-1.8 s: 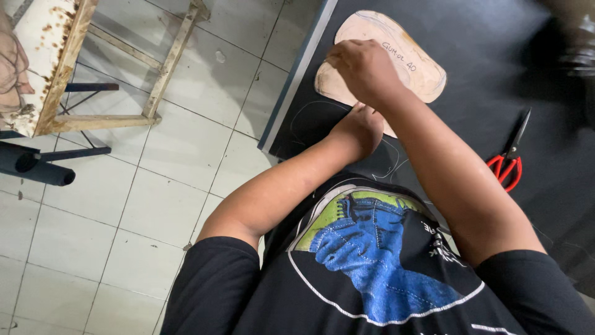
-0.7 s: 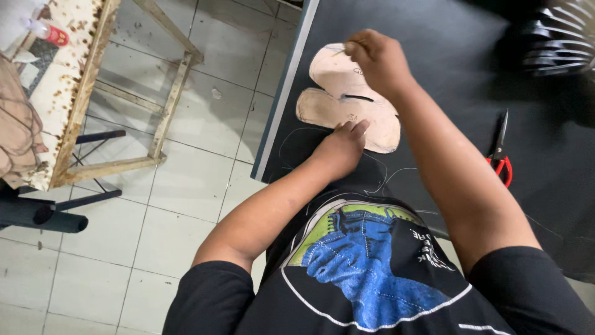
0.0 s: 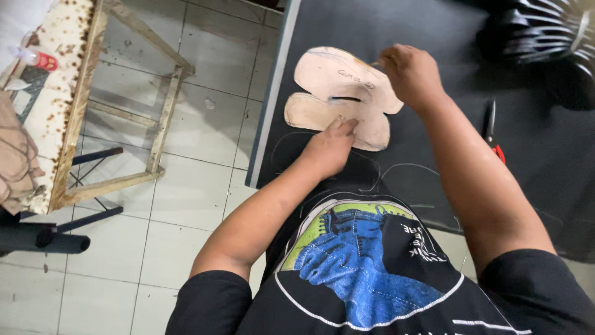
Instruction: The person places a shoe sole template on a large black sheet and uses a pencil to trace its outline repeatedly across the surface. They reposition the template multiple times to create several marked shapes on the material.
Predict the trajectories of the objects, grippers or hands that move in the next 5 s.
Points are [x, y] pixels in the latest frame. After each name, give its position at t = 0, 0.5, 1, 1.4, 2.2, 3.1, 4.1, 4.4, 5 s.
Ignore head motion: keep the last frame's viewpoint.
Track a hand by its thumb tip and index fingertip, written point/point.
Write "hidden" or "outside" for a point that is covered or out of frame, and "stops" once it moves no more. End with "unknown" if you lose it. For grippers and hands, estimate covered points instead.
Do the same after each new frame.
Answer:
thin yellow pencil: [374, 64] [398, 112] [387, 143] [373, 130] [340, 98] hidden [593, 100] outside hidden
left hand: [348, 144]/[350, 137] [342, 146]/[347, 137] [346, 128]/[345, 129] [344, 108]/[349, 117] [337, 137]/[347, 131] [337, 136]/[345, 130] [373, 146]/[371, 123] stops
right hand: [383, 60]/[385, 56] [399, 113]/[403, 110] [390, 149]/[391, 144] [350, 145]/[349, 139] [349, 96]/[348, 95] [451, 124]/[454, 118] [581, 108]/outside outside outside

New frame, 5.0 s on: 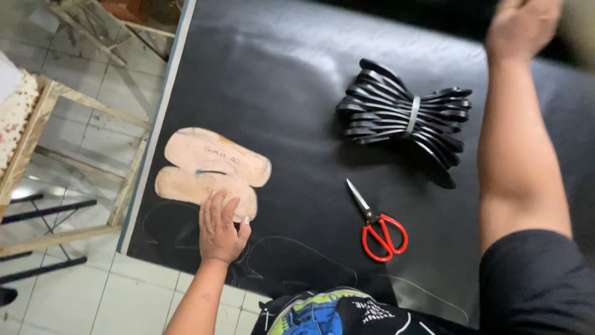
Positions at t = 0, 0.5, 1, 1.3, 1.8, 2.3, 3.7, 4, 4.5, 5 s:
thin yellow pencil: hidden hidden [422, 75] [440, 54] [378, 203] [428, 145] hidden hidden hidden hidden
red-handled scissors: [374, 220] [374, 220] [374, 220] [374, 220] [374, 218] [429, 156] [437, 165] stops
tied bundle of black soles: [411, 115] [408, 114] [423, 83] [433, 65] [420, 99] stops
right hand: [490, 31]/outside [398, 147]/[408, 76] [420, 115]/[424, 52] [427, 98]/[441, 33] [362, 214]/[380, 195] [425, 148]/[434, 145] [251, 215]/[261, 207] [257, 212]/[266, 203] [263, 206]/[264, 200] [250, 198]/[263, 196]

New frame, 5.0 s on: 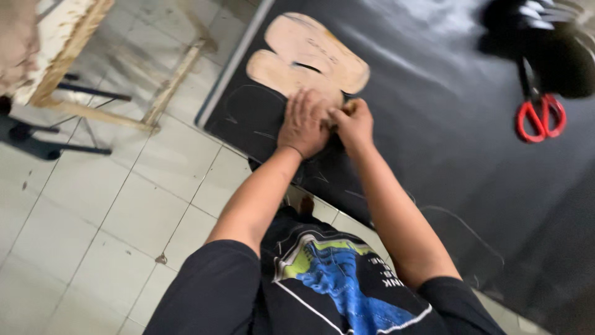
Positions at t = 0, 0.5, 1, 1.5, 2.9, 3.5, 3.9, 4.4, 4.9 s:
beige shoe sole template: [308, 67] [441, 117] [406, 135] [402, 135] [400, 134] [399, 131] [403, 134] stops
thin yellow pencil: hidden hidden [453, 190] [443, 192] [442, 197] [438, 186] hidden hidden hidden
left hand: [328, 122]/[322, 94] [335, 137]/[339, 112] [345, 145]/[347, 124] [340, 139]/[342, 127] [338, 138]/[341, 126] [384, 165]/[389, 159] [398, 186]/[401, 165] [396, 195]/[401, 185] [386, 198]/[397, 192]
right hand: [332, 109]/[344, 110] [453, 166]/[458, 164] [436, 182]/[445, 175] [420, 192]/[434, 179] [420, 191]/[435, 179] [420, 189]/[434, 177] [405, 153]/[404, 150] [380, 156]/[380, 154] [356, 117]/[359, 116]

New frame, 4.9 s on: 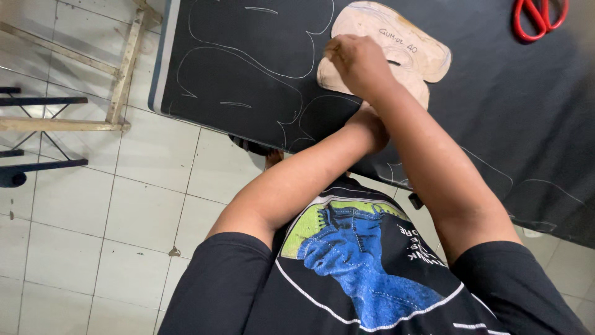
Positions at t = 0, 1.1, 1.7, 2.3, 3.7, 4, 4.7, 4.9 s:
thin yellow pencil: hidden [363, 4] outside outside hidden hidden [380, 63] [391, 72]
left hand: [377, 138]/[387, 129] [382, 127]/[381, 121] [381, 126]/[384, 113] [390, 117]/[389, 109] [387, 76]/[391, 92] [389, 87]/[392, 97] [380, 114]/[392, 102] [382, 115]/[394, 104]
right hand: [327, 53]/[330, 52] outside outside outside [398, 121]/[399, 117] [388, 95]/[390, 92] [392, 57]/[392, 57] [413, 59]/[416, 59]

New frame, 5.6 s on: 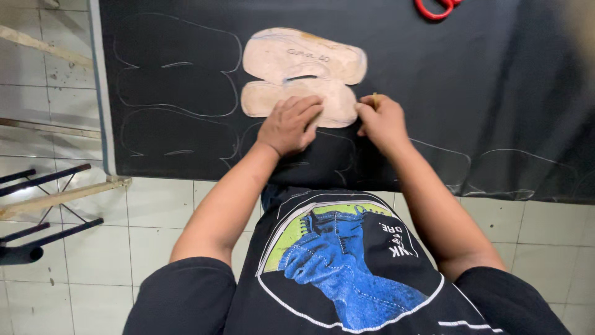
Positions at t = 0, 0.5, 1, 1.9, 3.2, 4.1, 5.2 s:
beige shoe sole template: [303, 78] [388, 79] [418, 80] [420, 83] [427, 86] [446, 88] [446, 88]
thin yellow pencil: [375, 97] [429, 106] [483, 115] [472, 118] [473, 120] [406, 116] hidden
left hand: [312, 128]/[319, 109] [301, 119]/[297, 82] [344, 120]/[340, 95] [350, 113]/[344, 95] [352, 114]/[347, 97] [423, 135]/[418, 118] [434, 129]/[438, 108]
right hand: [358, 103]/[357, 103] [425, 113]/[436, 107] [456, 118]/[470, 109] [449, 127]/[464, 102] [449, 128]/[465, 103] [405, 109]/[406, 108] [397, 67]/[401, 64]

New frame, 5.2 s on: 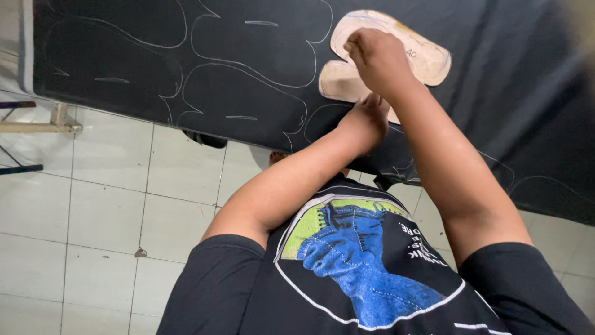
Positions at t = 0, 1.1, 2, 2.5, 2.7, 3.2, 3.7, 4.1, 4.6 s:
beige shoe sole template: [385, 66] [385, 66] [385, 66] [385, 66] [385, 66] [385, 66] [347, 69] [431, 86] [450, 90]
thin yellow pencil: hidden [438, 74] [399, 70] [376, 67] [369, 68] [362, 70] [387, 104] [434, 112] [490, 122]
left hand: [380, 119]/[387, 100] [363, 119]/[371, 100] [373, 70]/[374, 89] [361, 112]/[372, 101] [360, 111]/[374, 100] [355, 116]/[366, 104] [329, 116]/[340, 101] [311, 107]/[316, 71] [314, 102]/[318, 70]
right hand: [347, 46]/[352, 44] [438, 75]/[441, 74] [361, 107]/[362, 102] [392, 65]/[389, 65] [381, 62]/[379, 62] [374, 65]/[375, 63] [371, 109]/[384, 109] [443, 126]/[463, 128] [466, 125]/[486, 120]

